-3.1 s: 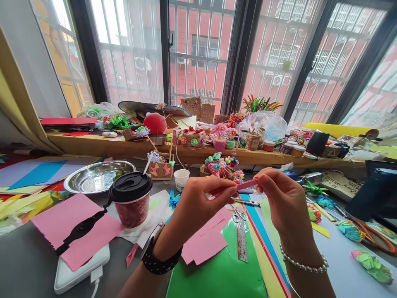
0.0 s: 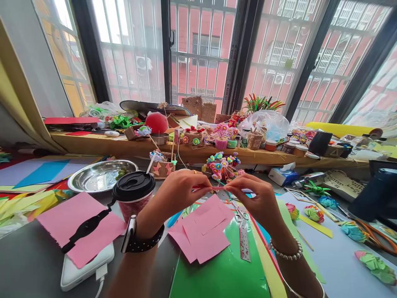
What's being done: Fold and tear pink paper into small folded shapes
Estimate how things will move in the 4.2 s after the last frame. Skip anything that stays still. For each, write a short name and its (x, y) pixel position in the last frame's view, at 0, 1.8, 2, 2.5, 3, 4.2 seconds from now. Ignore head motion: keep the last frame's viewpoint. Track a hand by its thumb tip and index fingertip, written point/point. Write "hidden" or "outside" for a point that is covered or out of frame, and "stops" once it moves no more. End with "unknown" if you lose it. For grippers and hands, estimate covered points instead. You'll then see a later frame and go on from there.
small folded pink paper strip: (217, 189) (187, 198) stops
pink paper rectangle: (210, 214) hidden (218, 206) (239, 172) (230, 177) (247, 203)
right hand: (230, 188)/(227, 190) (241, 183)/(239, 183) (234, 194)/(235, 175) (253, 176)/(254, 175) (251, 182)/(242, 172) (243, 184)/(240, 184)

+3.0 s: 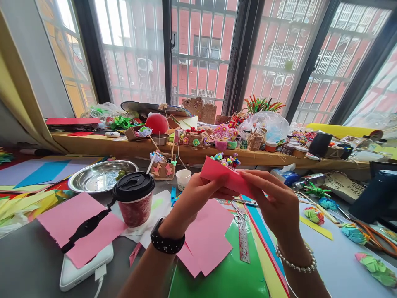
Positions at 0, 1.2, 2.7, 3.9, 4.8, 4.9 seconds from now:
pink paper rectangle: (228, 178) (245, 204) (244, 203) (227, 183) (242, 211) (242, 211)
left hand: (232, 177)/(234, 180) (244, 201)/(248, 208) (244, 195)/(248, 205) (228, 177)/(229, 187) (243, 204)/(243, 211) (243, 204)/(243, 211)
right hand: (250, 183)/(241, 172) (242, 185)/(239, 185) (241, 184)/(240, 189) (234, 192)/(235, 201) (243, 186)/(243, 188) (244, 186)/(244, 188)

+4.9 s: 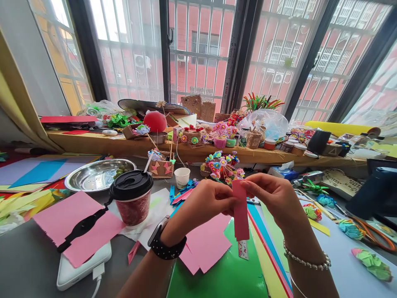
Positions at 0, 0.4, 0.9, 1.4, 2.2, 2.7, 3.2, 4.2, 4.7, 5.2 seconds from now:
pink paper rectangle: (241, 209) (240, 210) (236, 201) (237, 207) (237, 199) (227, 184) (224, 180) (225, 189) (228, 189) (231, 194)
left hand: (242, 202)/(242, 209) (240, 196)/(239, 200) (234, 185)/(231, 191) (231, 184)/(231, 185) (231, 181)/(231, 183) (218, 172)/(219, 173) (211, 168)/(211, 169) (210, 186)/(213, 187) (221, 186)/(223, 183) (224, 191)/(225, 192)
right hand: (242, 183)/(242, 186) (240, 185)/(239, 186) (237, 185)/(235, 186) (232, 191)/(231, 193) (233, 186)/(230, 189) (235, 183)/(232, 185) (247, 175)/(243, 175) (241, 190)/(237, 194) (245, 189)/(241, 192) (241, 195)/(235, 196)

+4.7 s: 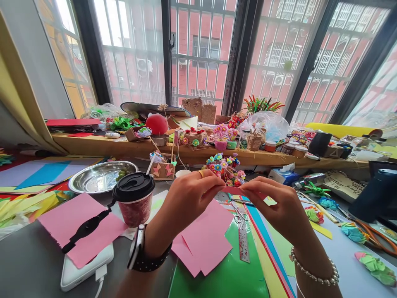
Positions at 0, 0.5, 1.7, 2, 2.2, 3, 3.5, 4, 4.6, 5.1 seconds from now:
pink paper rectangle: (228, 190) (231, 196) (240, 188) (227, 193) (229, 187) (241, 189) (229, 182) (249, 182) (249, 180) (246, 179)
left hand: (221, 187)/(224, 185) (225, 193)/(226, 194) (210, 179)/(210, 179) (218, 189)/(217, 193) (212, 186)/(212, 189) (211, 182)/(212, 183) (218, 185)/(219, 188) (234, 184)/(234, 191) (246, 204)/(244, 188) (243, 192)/(249, 186)
right hand: (245, 191)/(241, 193) (242, 196)/(235, 198) (245, 187)/(238, 188) (240, 189)/(232, 191) (251, 181)/(246, 182) (247, 187)/(241, 188) (245, 182)/(241, 182) (249, 195)/(243, 180) (245, 191)/(239, 181) (253, 177)/(245, 171)

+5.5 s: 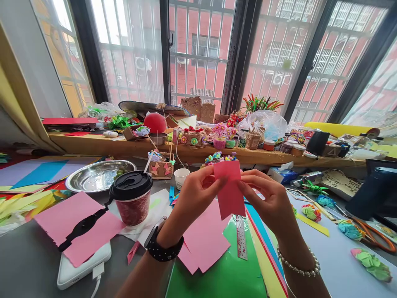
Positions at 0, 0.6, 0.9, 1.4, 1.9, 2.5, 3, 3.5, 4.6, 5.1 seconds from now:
pink paper rectangle: (230, 190) (232, 202) (230, 200) (227, 198) (229, 206) (226, 203) (230, 214) (228, 211) (221, 216) (221, 205)
left hand: (231, 180)/(234, 175) (232, 180)/(235, 185) (229, 176)/(232, 187) (229, 177)/(233, 179) (229, 177)/(227, 192) (231, 181)/(232, 186) (238, 192)/(240, 199) (237, 192)/(238, 197) (233, 194)/(231, 201) (233, 195)/(230, 205)
right hand: (239, 185)/(234, 186) (245, 184)/(236, 177) (241, 187)/(233, 176) (240, 188)/(232, 176) (241, 190)/(234, 181) (245, 185)/(238, 176) (240, 186)/(239, 187) (241, 186)/(239, 188) (236, 192)/(246, 208) (241, 186)/(241, 197)

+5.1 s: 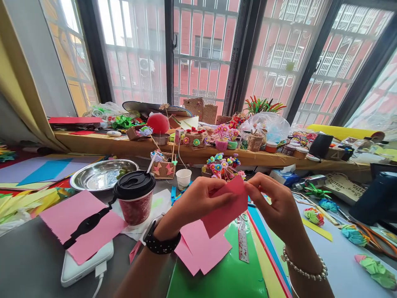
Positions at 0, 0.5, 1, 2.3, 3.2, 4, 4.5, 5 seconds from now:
pink paper rectangle: (225, 205) (236, 183) (225, 157) (245, 171) (234, 167) (233, 164) (236, 160) (234, 164)
left hand: (237, 197)/(233, 206) (231, 179)/(225, 165) (232, 176)/(235, 176) (238, 184)/(229, 168) (238, 192)/(226, 165) (239, 188)/(226, 167) (245, 185)/(225, 163) (243, 189)/(226, 166)
right hand: (245, 187)/(245, 198) (254, 177)/(256, 180) (246, 181)/(240, 190) (245, 205)/(238, 202) (239, 192)/(239, 195) (240, 184)/(240, 184) (243, 178)/(244, 187) (240, 180)/(242, 189)

